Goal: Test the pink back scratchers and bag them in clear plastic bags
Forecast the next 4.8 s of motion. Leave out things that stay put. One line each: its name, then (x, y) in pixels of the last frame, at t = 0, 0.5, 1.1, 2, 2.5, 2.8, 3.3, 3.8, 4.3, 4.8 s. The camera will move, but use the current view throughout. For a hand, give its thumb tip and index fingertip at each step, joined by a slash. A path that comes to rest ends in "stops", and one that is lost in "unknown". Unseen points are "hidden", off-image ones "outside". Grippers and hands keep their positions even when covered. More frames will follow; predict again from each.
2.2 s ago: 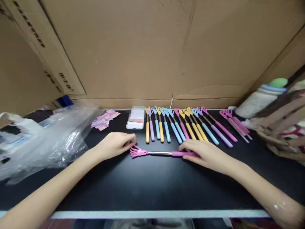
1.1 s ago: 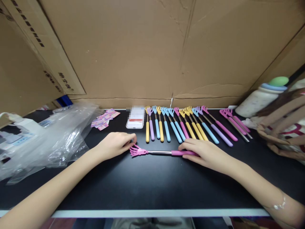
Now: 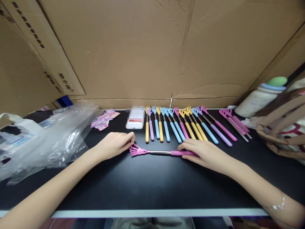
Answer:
pink back scratcher with handle: (164, 153) (164, 153) (164, 152) (167, 145) (227, 108) (232, 118) (230, 127) (229, 126) stops
right hand: (184, 154)/(180, 152) (184, 155)/(179, 153) (183, 154)/(179, 152) (186, 147)/(184, 146) (235, 116)/(238, 116) (240, 124)/(241, 123) (232, 129)/(232, 127) (234, 126)/(236, 124) stops

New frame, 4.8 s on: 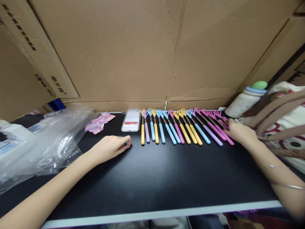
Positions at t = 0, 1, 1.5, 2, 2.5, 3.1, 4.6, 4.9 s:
pink back scratcher claw on metal shaft: (223, 124) (200, 110) (146, 154) (146, 159) (147, 157) (146, 154) stops
pink handle sleeve: hidden (215, 114) (161, 149) (162, 153) (166, 152) (175, 146) stops
left hand: (128, 145)/(126, 147) (129, 144)/(126, 147) (129, 141)/(128, 142) (134, 149)/(136, 151) (139, 158)/(141, 156) (130, 149)/(134, 151) (137, 151)/(140, 154) (137, 151)/(140, 155)
right hand: (223, 127)/(226, 124) (214, 119)/(210, 112) (169, 154)/(159, 154) (166, 156)/(158, 156) (169, 154)/(161, 154) (175, 149)/(168, 146) stops

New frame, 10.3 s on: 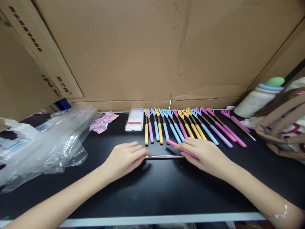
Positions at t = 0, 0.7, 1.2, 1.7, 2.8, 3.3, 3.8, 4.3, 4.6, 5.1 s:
pink back scratcher claw on metal shaft: (152, 157) (151, 157) (145, 160) (144, 151) (140, 142) (139, 142) (140, 144) (138, 144) stops
pink handle sleeve: (183, 149) (182, 149) (183, 149) (185, 141) (186, 140) (185, 141) (185, 142) (185, 145) (185, 148) (184, 150)
left hand: (144, 153)/(147, 157) (142, 155)/(147, 157) (142, 159)/(143, 159) (140, 151)/(144, 148) (136, 142)/(141, 140) (137, 143)/(140, 141) (137, 145)/(140, 144) (136, 144)/(141, 141) (135, 144)/(140, 141) (137, 146)/(140, 143)
right hand: (183, 151)/(173, 147) (183, 150)/(173, 147) (185, 150)/(176, 148) (187, 145)/(180, 138) (187, 141)/(180, 138) (187, 143)/(180, 139) (188, 142)/(179, 140) (186, 145)/(178, 143) (185, 148)/(178, 147) (183, 149)/(177, 149)

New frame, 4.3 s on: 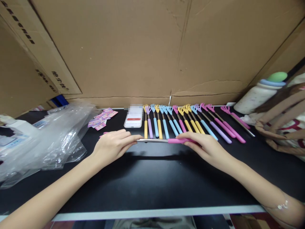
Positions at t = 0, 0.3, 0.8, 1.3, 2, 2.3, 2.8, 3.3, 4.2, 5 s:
left hand: (135, 141)/(140, 137) (135, 140)/(139, 137) (136, 142)/(139, 139) (134, 140)/(139, 140) (133, 139)/(134, 141) (133, 139)/(132, 141) (133, 139)/(133, 142) stops

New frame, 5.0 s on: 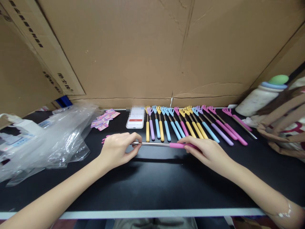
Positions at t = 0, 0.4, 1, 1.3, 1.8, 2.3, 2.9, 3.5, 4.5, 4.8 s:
pink back scratcher claw on metal shaft: (139, 143) (140, 144) (141, 146) (142, 148) (141, 155) (138, 145) (138, 148) (139, 146) (148, 149) (149, 149)
pink handle sleeve: (186, 146) (186, 146) (186, 146) (186, 147) (185, 152) (183, 149) (182, 155) (177, 145) (178, 151) (176, 149)
left hand: (137, 143)/(137, 143) (139, 144)/(139, 144) (140, 146)/(136, 149) (141, 148)/(136, 151) (143, 153)/(146, 161) (140, 147)/(135, 147) (143, 149)/(135, 149) (141, 145)/(137, 152) (152, 150)/(144, 152) (151, 148)/(149, 156)
right hand: (185, 146)/(179, 145) (186, 146)/(180, 146) (186, 147)/(179, 144) (186, 148)/(180, 146) (186, 152)/(181, 151) (182, 148)/(179, 148) (177, 150)/(173, 155) (173, 143)/(166, 139) (173, 148)/(169, 150) (172, 148)/(168, 145)

